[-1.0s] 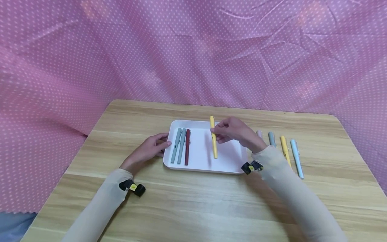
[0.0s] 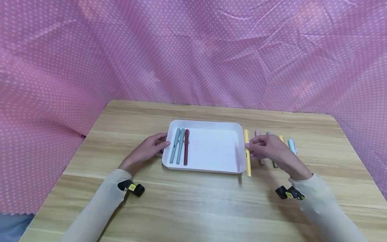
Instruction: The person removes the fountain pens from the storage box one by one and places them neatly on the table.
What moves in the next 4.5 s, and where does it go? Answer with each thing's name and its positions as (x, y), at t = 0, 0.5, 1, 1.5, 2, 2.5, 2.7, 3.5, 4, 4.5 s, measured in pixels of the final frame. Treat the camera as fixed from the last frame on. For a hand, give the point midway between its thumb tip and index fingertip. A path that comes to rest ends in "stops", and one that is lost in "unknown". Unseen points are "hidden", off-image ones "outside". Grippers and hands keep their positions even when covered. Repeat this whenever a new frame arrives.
yellow fountain pen: (247, 153) (260, 168) (265, 182) (268, 191) (270, 193) stops
right hand: (243, 145) (255, 160) (260, 174) (263, 183) (264, 185) (265, 185) (265, 185) (272, 181) (281, 172) (267, 153)

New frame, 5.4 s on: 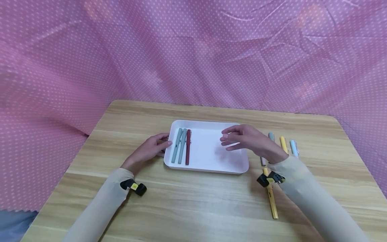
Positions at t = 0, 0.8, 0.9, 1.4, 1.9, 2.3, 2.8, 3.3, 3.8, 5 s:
dark red fountain pen: (188, 147) (188, 147) (188, 147) (188, 147) (188, 147) (188, 147) (191, 146) (193, 146) (195, 143) (208, 138)
right hand: (221, 135) (194, 132) (192, 133) (188, 138) (186, 142) (186, 143) (187, 144) (189, 143) (190, 140) (204, 135)

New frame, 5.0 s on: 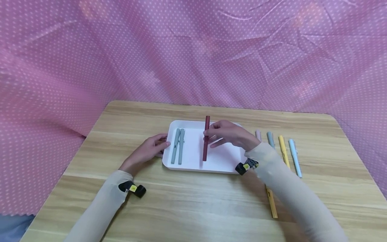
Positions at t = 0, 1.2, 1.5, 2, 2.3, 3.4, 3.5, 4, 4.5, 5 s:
dark red fountain pen: (206, 138) (243, 144) (256, 150) (273, 162) (281, 171) (288, 198) (288, 198) (286, 197) (284, 200) (284, 200)
right hand: (202, 135) (240, 138) (252, 145) (266, 156) (273, 166) (280, 189) (280, 190) (279, 190) (284, 186) (285, 162)

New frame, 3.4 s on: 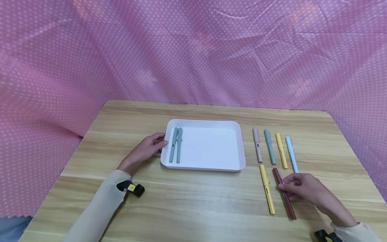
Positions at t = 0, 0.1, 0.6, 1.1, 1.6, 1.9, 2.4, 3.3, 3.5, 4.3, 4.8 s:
right hand: (278, 186) (278, 186) (277, 186) (281, 183) (282, 160) (263, 146) (229, 137) (195, 131) (189, 133) (178, 140) (175, 141)

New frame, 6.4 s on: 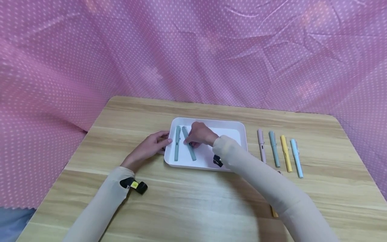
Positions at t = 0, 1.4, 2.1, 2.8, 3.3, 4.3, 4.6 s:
gray-green fountain pen: (189, 143) (213, 137) (247, 145) (286, 167) (299, 183) (303, 204) (302, 204)
right hand: (184, 140) (208, 134) (241, 140) (281, 159) (293, 174) (295, 195) (294, 197)

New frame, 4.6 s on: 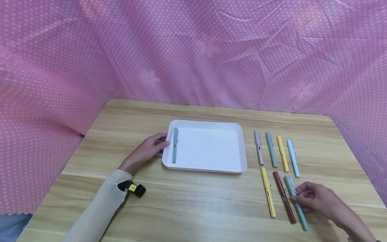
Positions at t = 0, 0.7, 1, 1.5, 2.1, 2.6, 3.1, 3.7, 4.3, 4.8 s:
right hand: (290, 197) (290, 195) (292, 193) (281, 171) (259, 151) (238, 144) (209, 137) (182, 140) (175, 142) (172, 143)

